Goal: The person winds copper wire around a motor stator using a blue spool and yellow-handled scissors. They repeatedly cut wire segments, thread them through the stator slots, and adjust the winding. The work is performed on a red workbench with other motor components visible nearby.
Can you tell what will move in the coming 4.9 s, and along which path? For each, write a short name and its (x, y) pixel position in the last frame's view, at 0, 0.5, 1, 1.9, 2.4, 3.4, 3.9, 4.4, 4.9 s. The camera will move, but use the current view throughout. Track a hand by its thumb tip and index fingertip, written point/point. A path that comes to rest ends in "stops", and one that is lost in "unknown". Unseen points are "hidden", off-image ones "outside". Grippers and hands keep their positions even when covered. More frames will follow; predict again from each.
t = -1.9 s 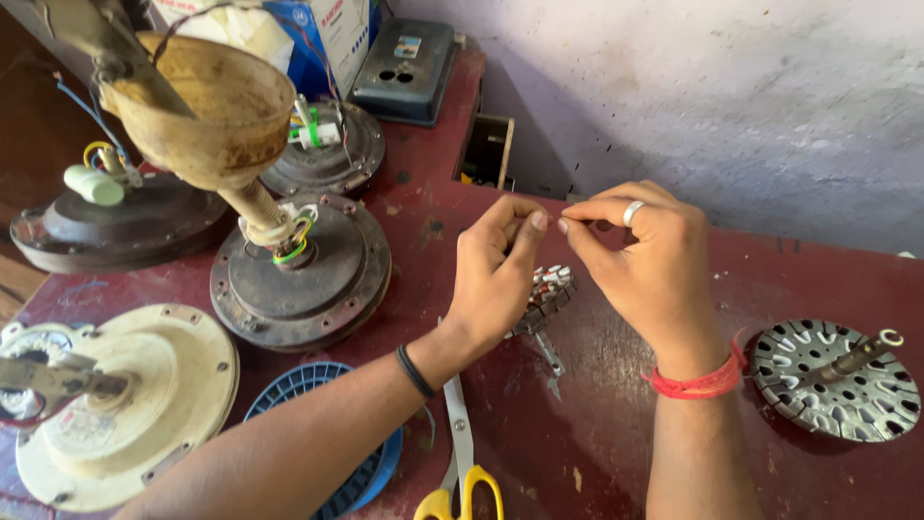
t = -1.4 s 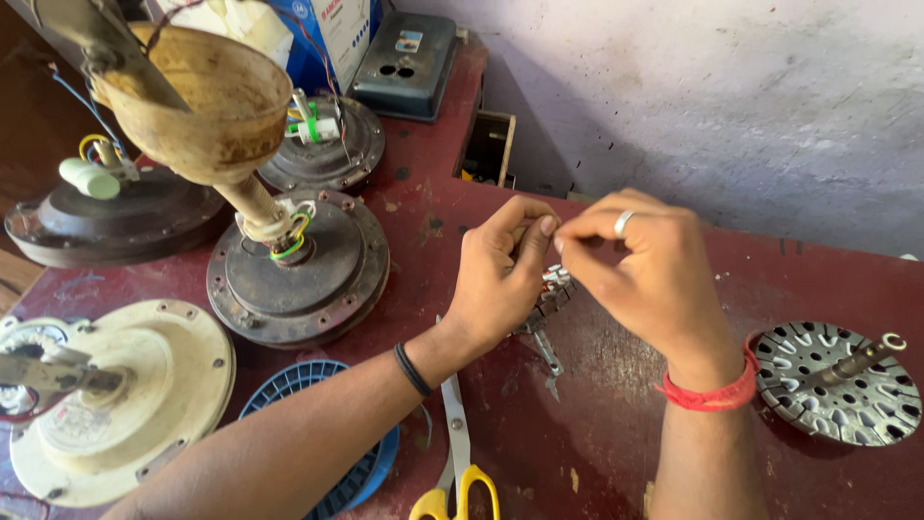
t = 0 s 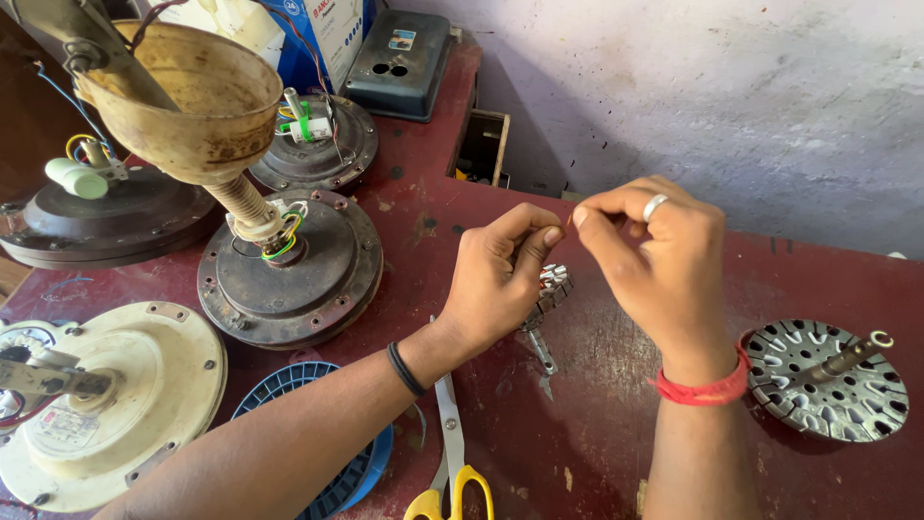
yellow-handled scissors: (452, 456) (452, 456) (452, 456) (452, 456) (452, 456) (452, 456) (450, 457) (464, 463) (530, 518)
thin copper wire strand: (569, 224) (567, 253) (582, 226) (583, 213) (567, 225) (554, 215) (563, 198) (561, 206) (552, 198)
left hand: (557, 233)/(556, 239) (557, 237)/(557, 246) (563, 239)/(561, 247) (551, 231)/(553, 242) (547, 229)/(553, 234) (537, 229)/(546, 241) (548, 228)/(555, 221) (547, 221)/(550, 219) (541, 213)/(550, 217)
right hand: (591, 207)/(593, 207) (577, 262)/(575, 256) (607, 210)/(605, 216) (632, 181)/(630, 182) (585, 219)/(587, 210) (644, 206)/(640, 202) outside/(456, 465) (462, 514)/(481, 466) (552, 503)/(534, 482)

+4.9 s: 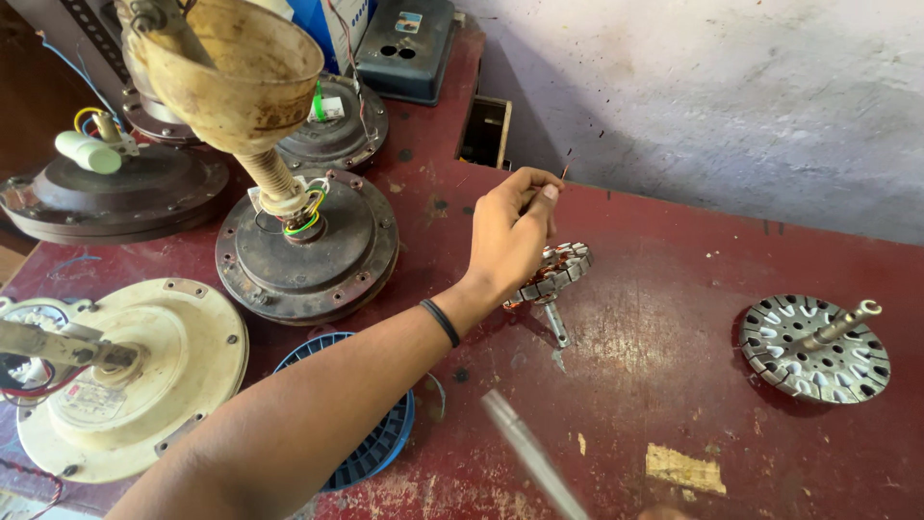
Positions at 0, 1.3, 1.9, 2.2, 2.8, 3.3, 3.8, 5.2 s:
yellow-handled scissors: (541, 469) (607, 227) (613, 232) (648, 222) (628, 246) stops
thin copper wire strand: (563, 173) (543, 161) hidden hidden hidden hidden hidden (532, 424)
left hand: (552, 187)/(559, 191) (535, 180)/(533, 191) (530, 183)/(536, 189) (529, 191)/(545, 174) (544, 186)/(558, 177) (580, 256)/(592, 263) (536, 327)/(547, 316) (527, 346)/(543, 331)
right hand: (563, 454)/(541, 442) (587, 302)/(609, 237) (586, 289)/(592, 225) (633, 262)/(660, 214) (600, 229)/(597, 200) (516, 444)/(515, 431) (539, 364)/(554, 322) (542, 354)/(562, 323)

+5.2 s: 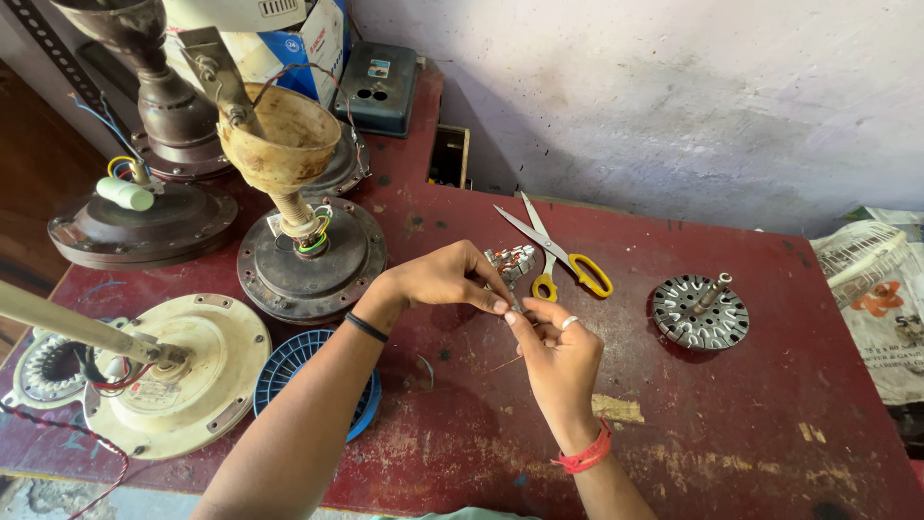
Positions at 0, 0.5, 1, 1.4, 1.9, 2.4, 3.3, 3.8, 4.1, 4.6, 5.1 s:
copper-wound stator with shaft: (510, 264) (510, 264) (510, 264) (510, 264) (510, 264) (510, 264) (510, 264) (490, 271) (492, 274) (487, 268) (485, 268)
thin copper wire strand: (508, 358) (507, 303) (509, 302) (519, 319) (500, 359) (507, 307) (498, 299) (504, 348) hidden hidden hidden
left hand: (503, 313)/(511, 305) (499, 305)/(502, 303) (503, 304)/(504, 303) (504, 303)/(504, 300) (501, 305)/(496, 302) (501, 309)/(498, 304) (502, 279)/(508, 272) (458, 319)/(455, 279) (465, 289)/(457, 265) (453, 283)/(450, 257) (456, 285)/(459, 258)
right hand: (512, 317)/(522, 299) (508, 309)/(511, 298) (512, 307)/(513, 302) (530, 298)/(513, 308) (510, 307)/(507, 307) (513, 307)/(511, 314) (500, 317)/(498, 316) (519, 288)/(523, 248) (523, 278)/(530, 259) (511, 279)/(523, 253) (548, 260)/(549, 238)

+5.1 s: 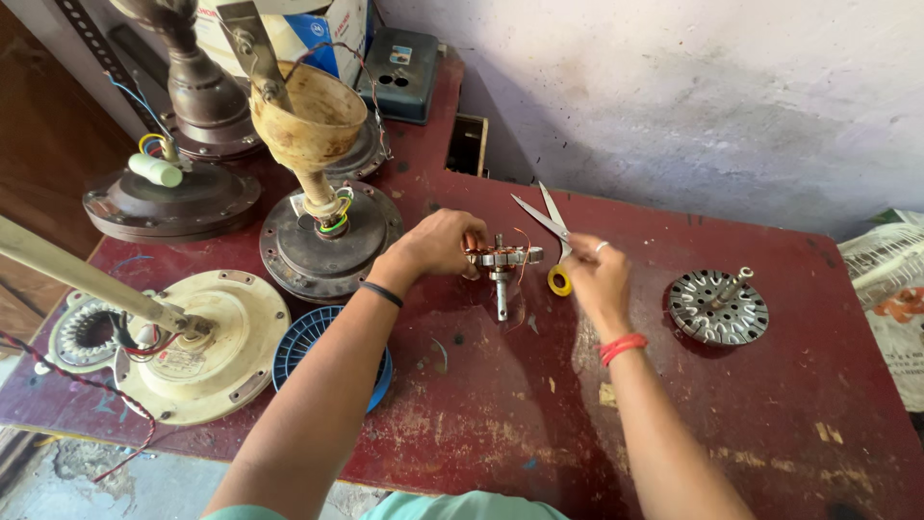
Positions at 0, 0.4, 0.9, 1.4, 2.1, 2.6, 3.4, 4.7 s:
yellow-handled scissors: (564, 243) (572, 274) (542, 377) (540, 418) (467, 292) (469, 276) stops
blue spool of copper wire: (331, 361) (331, 361) (331, 361) (331, 361) (331, 361) (331, 361) (331, 362) (487, 433)
left hand: (472, 275)/(476, 249) (469, 284)/(493, 249) (474, 282)/(492, 250) (474, 281)/(488, 250) (469, 277)/(485, 249) (460, 266)/(489, 234) (353, 422)/(353, 326) (466, 448)/(485, 349)
right hand: (565, 253)/(567, 232) (551, 310)/(589, 285) (513, 430)/(555, 381) (539, 488)/(551, 419) (447, 345)/(456, 314) (484, 361)/(482, 351) (408, 405)/(405, 376) (523, 280)/(520, 272)

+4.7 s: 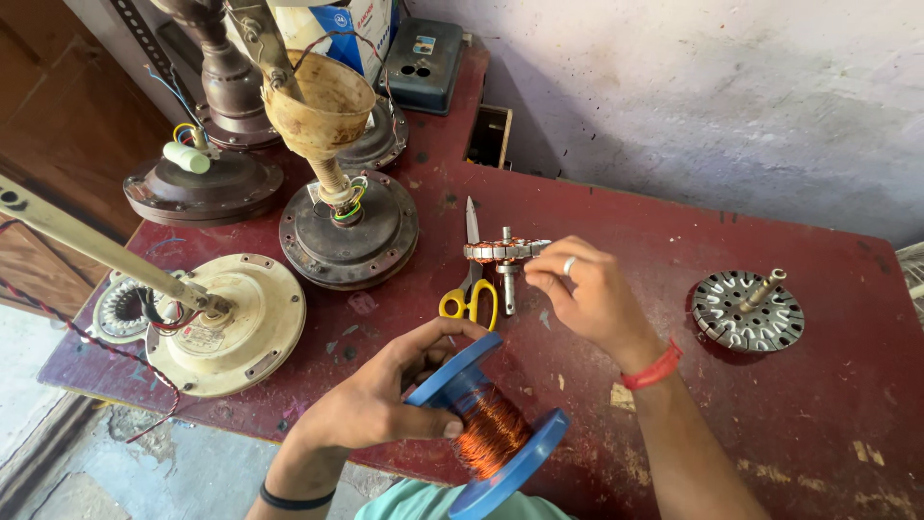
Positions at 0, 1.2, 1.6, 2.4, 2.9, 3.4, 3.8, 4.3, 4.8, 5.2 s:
blue spool of copper wire: (488, 426) (314, 379) stops
left hand: (459, 437)/(486, 342) (347, 445)/(343, 324) (515, 290)/(500, 310) (511, 352)/(502, 367) (515, 290)/(523, 299) (501, 296)/(500, 302) (496, 319)/(491, 329) (497, 353)/(496, 356) (496, 299)/(509, 301) (515, 313)/(515, 333)
right hand: (531, 275)/(529, 267) (469, 377)/(466, 369) (460, 384)/(457, 376) (526, 280)/(522, 284) (492, 402)/(484, 398) (511, 316)/(523, 287) (507, 292)/(518, 279) (519, 257)/(512, 259) (500, 375)/(497, 368) (503, 390)/(500, 386)

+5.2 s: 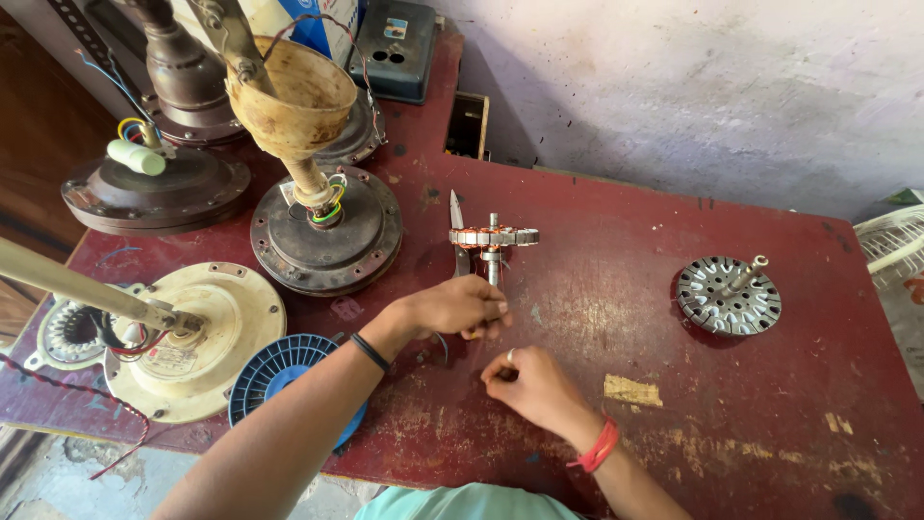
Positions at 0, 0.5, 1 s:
thin copper wire strand: (491, 347) (484, 299) (486, 335)
left hand: (500, 307)/(501, 327) (476, 339)/(476, 350) (490, 283)/(495, 295)
right hand: (492, 385)/(488, 381) (494, 263)/(490, 258) (481, 390)/(478, 380)

